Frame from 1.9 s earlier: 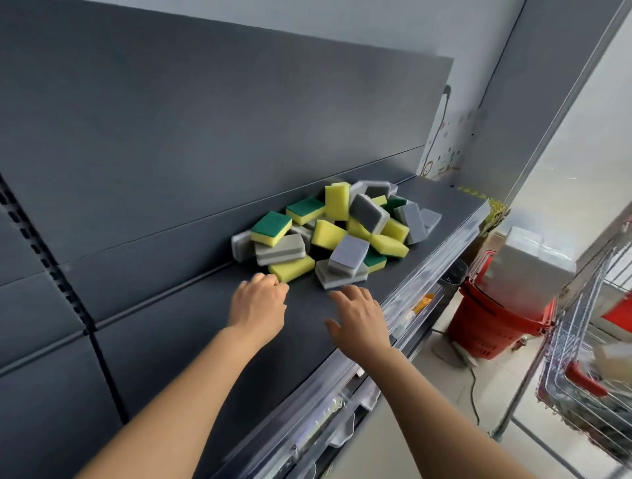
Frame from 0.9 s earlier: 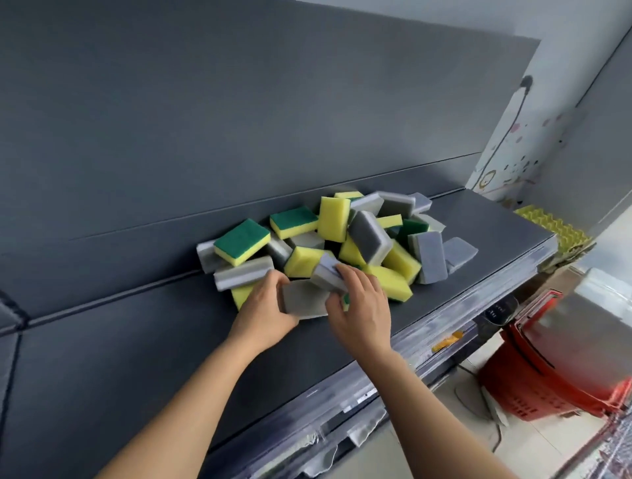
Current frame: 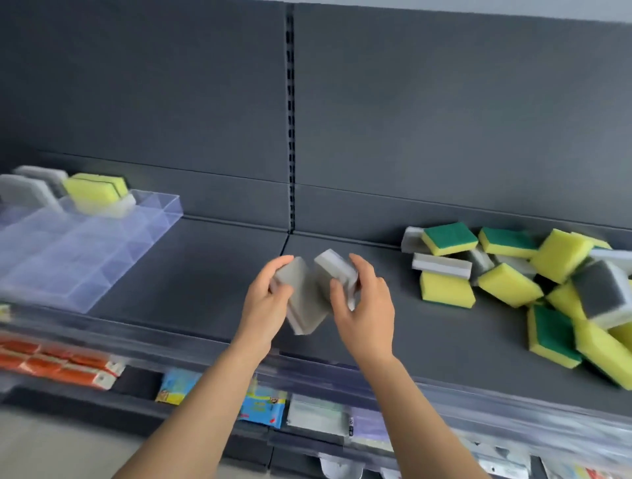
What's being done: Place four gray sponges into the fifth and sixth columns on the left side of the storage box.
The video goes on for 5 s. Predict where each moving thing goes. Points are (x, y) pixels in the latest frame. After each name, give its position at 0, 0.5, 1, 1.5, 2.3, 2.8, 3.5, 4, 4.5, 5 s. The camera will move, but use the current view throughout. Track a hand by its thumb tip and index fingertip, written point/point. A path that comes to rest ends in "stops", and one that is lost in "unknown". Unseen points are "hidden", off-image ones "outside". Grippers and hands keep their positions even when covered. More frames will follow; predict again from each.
gray sponge: (301, 295) (94, 286) outside outside outside outside outside stops
gray sponge: (337, 276) (132, 272) outside outside outside outside outside outside outside outside
left hand: (290, 286)/(297, 258) (120, 266)/(107, 242) outside outside outside outside outside outside outside/(16, 174) outside/(10, 180)
right hand: (334, 281)/(347, 258) (147, 262)/(163, 245) (19, 234)/(34, 214) outside outside (7, 199)/(6, 187) (13, 206)/(20, 189) (19, 210)/(21, 195) (8, 186)/(21, 184) (10, 186)/(24, 184)

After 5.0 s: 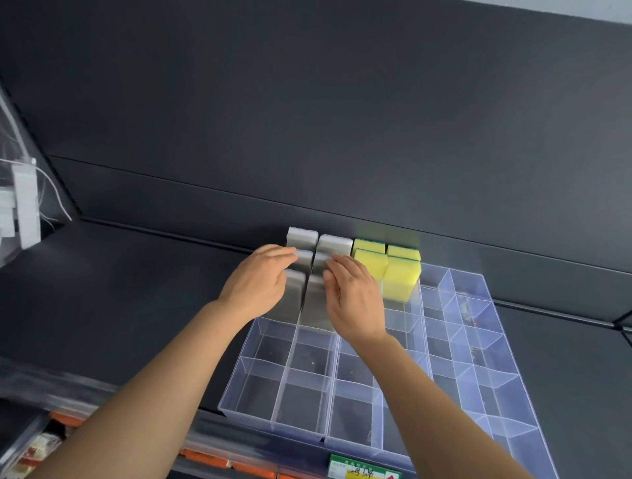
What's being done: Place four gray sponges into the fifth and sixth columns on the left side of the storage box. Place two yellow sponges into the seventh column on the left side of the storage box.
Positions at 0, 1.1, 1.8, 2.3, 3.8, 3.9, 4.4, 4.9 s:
gray sponge: (315, 301) hidden hidden hidden hidden hidden (306, 288) (306, 288)
left hand: (277, 265)/(295, 252) (625, 416)/(630, 403) outside outside outside outside outside outside
right hand: (330, 272)/(327, 263) outside outside outside outside outside outside outside

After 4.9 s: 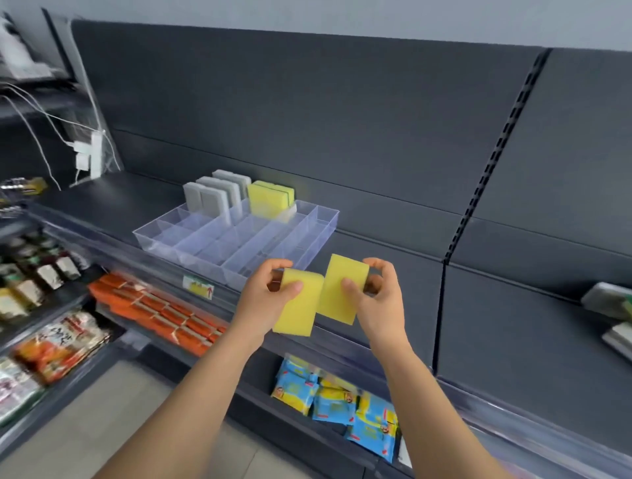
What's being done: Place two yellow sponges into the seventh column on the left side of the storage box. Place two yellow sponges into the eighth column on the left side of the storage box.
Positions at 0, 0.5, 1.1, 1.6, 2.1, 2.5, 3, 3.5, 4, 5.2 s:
yellow sponge with green pad: (298, 302) (247, 245) (244, 193) (256, 202) (255, 209) (256, 208) (252, 203) stops
yellow sponge with green pad: (342, 288) (282, 231) (272, 193) (273, 206) (272, 213) (271, 212) stops
left hand: (299, 282)/(294, 265) (245, 233)/(240, 210) (237, 186)/(241, 173) (247, 191)/(259, 181) (248, 193)/(257, 190) (248, 193)/(260, 186) (302, 219)/(310, 214) (399, 284)/(410, 277) (550, 380)/(568, 371) outside
right hand: (345, 278)/(361, 263) (283, 222)/(294, 207) (275, 192)/(280, 178) (274, 202)/(278, 190) (274, 208)/(278, 198) (272, 207)/(281, 194) (325, 241)/(341, 231) (439, 330)/(463, 316) (612, 453)/outside outside

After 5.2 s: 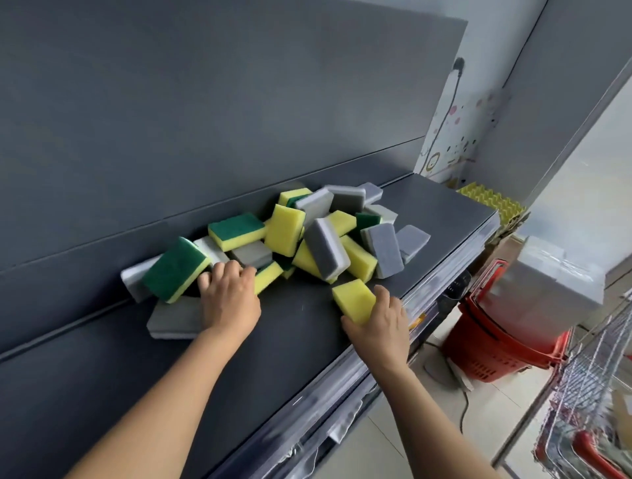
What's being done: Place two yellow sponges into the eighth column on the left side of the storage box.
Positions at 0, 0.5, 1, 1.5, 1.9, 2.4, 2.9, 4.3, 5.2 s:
yellow sponge with green pad: (267, 277) (245, 335) outside hidden hidden hidden hidden hidden hidden
yellow sponge with green pad: (354, 300) (313, 318) (162, 457) outside hidden hidden hidden hidden hidden
left hand: (246, 294)/(251, 273) (240, 343)/(214, 323) outside unknown
right hand: (345, 314)/(374, 286) (313, 338)/(327, 293) (175, 453)/(161, 401) outside unknown

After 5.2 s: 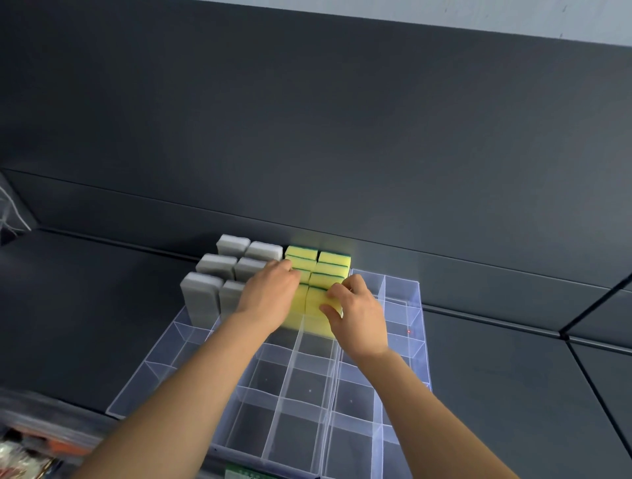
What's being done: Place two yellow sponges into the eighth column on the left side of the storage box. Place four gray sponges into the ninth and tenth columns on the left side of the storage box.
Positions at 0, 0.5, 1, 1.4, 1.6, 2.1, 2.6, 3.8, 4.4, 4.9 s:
left hand: (278, 284)/(292, 279) (282, 283)/(298, 278) (394, 326)/(406, 313) (547, 411)/(555, 395) outside outside outside outside outside outside
right hand: (325, 306)/(331, 298) (337, 309)/(346, 285) (449, 370)/(469, 345) outside outside outside outside outside outside outside

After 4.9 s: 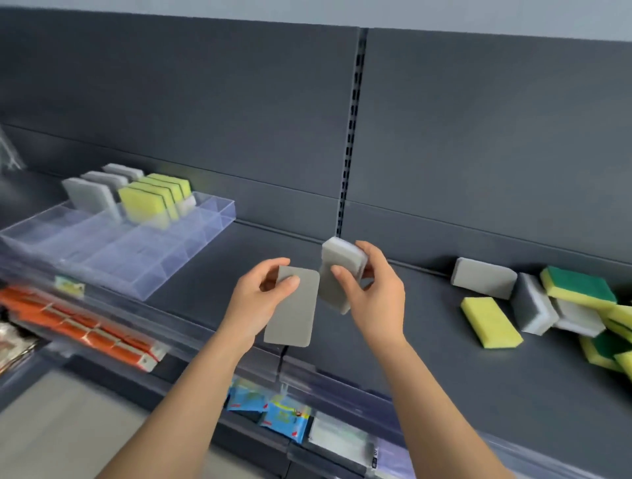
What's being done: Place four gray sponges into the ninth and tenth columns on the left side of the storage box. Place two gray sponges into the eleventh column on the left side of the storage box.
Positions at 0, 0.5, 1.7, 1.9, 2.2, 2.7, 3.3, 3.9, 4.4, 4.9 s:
gray sponge: (292, 306) (163, 288) (56, 211) (48, 202) (47, 197) (62, 207) (78, 219) (72, 209) (72, 209) hidden
gray sponge: (342, 274) (197, 262) (70, 184) (60, 182) (51, 189) (56, 206) (57, 207) (48, 205) (48, 205) hidden
left hand: (295, 276)/(292, 261) (154, 259)/(146, 245) (37, 190)/(33, 172) (25, 181)/(22, 165) (25, 180)/(17, 161) (43, 194)/(37, 174) (49, 207)/(60, 192) (59, 198)/(73, 183) (139, 234)/(155, 223) (231, 298)/(250, 283)
right hand: (335, 268)/(353, 245) (191, 252)/(214, 229) (74, 183)/(89, 173) (65, 183)/(81, 173) (62, 189)/(75, 175) (70, 211)/(79, 198) (73, 212)/(85, 198) (83, 220)/(104, 198) (166, 260)/(191, 243) (257, 335)/(284, 321)

